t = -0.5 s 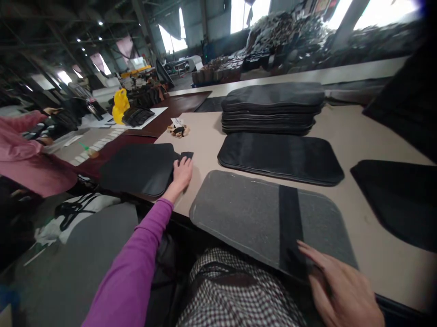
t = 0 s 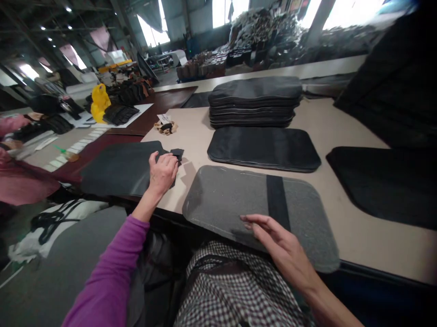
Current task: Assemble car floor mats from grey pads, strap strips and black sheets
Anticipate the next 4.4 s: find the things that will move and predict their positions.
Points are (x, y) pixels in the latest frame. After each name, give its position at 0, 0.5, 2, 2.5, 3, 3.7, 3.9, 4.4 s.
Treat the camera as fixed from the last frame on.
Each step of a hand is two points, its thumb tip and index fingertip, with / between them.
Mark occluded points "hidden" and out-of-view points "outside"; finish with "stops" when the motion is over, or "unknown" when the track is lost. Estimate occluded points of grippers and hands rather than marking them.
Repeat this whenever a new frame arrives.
black strap strip: (175, 157) (266, 229) (237, 207) (235, 203) (236, 197) (233, 197) (230, 197) (229, 199)
left hand: (178, 166)/(181, 164) (242, 253)/(251, 239) (228, 171)/(227, 173) (227, 169)/(226, 171) (230, 168)/(227, 169) (232, 174)/(229, 172) (231, 176)/(228, 172) (231, 179)/(228, 173)
right hand: (255, 225)/(245, 218) (263, 206)/(253, 206) (246, 224)/(240, 220) (242, 222)/(241, 234) (243, 214)/(243, 230) (237, 223)/(240, 240) (232, 227)/(235, 243) (229, 239)/(239, 254)

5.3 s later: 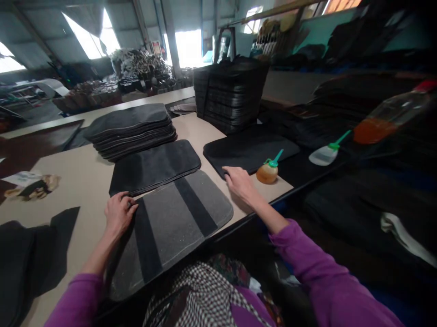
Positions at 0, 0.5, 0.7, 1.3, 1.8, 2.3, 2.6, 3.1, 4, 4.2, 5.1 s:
black sheet with printed lettering: (249, 150) (249, 150) (249, 150) (250, 147) (247, 151) (247, 152) (247, 151) (245, 152) (238, 150) (241, 151) (238, 156)
left hand: (134, 203)/(133, 204) (153, 193)/(154, 189) (173, 192)/(175, 188) (192, 188)/(193, 186) (225, 159)/(220, 164) (225, 160)/(214, 167) (226, 156)/(218, 164) (224, 165)/(213, 160) (218, 161)/(212, 151) (206, 148)/(208, 151) (208, 164)/(201, 153)
right hand: (226, 177)/(222, 170) (229, 167)/(228, 164) (227, 170)/(226, 165) (231, 154)/(229, 156) (229, 162)/(226, 162) (232, 178)/(232, 166) (236, 166)/(232, 163) (251, 137)/(246, 142) (231, 157)/(228, 150) (230, 160)/(229, 154) (210, 177)/(203, 175)

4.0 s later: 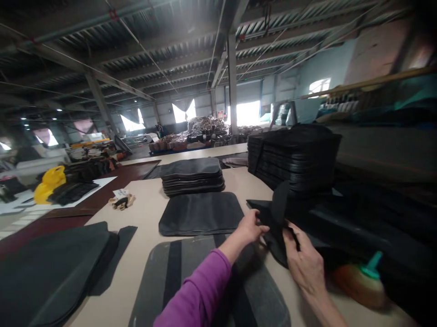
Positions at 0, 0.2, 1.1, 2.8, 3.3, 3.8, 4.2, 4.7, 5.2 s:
black sheet with printed lettering: (300, 223) (306, 227) (301, 236) (221, 244) (220, 295) outside outside outside outside
left hand: (269, 230)/(261, 215) (255, 212)/(256, 214) (256, 231)/(248, 215) unknown
right hand: (286, 233)/(283, 223) (285, 237)/(283, 228) (256, 248)/(248, 242) (290, 260)/(279, 258) (257, 262)/(256, 281) (272, 317)/(268, 293) (272, 312)/(269, 301) unknown

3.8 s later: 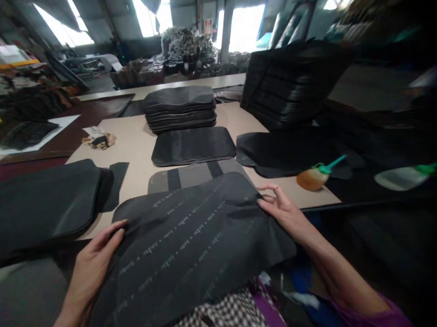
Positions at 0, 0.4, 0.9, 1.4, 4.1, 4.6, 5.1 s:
black sheet with printed lettering: (195, 245) (209, 227) (260, 216) (256, 227) (188, 200) (198, 202) (197, 200)
left hand: (123, 232)/(120, 223) (147, 230)/(141, 218) (185, 220)/(192, 202) (175, 228)/(185, 207) unknown

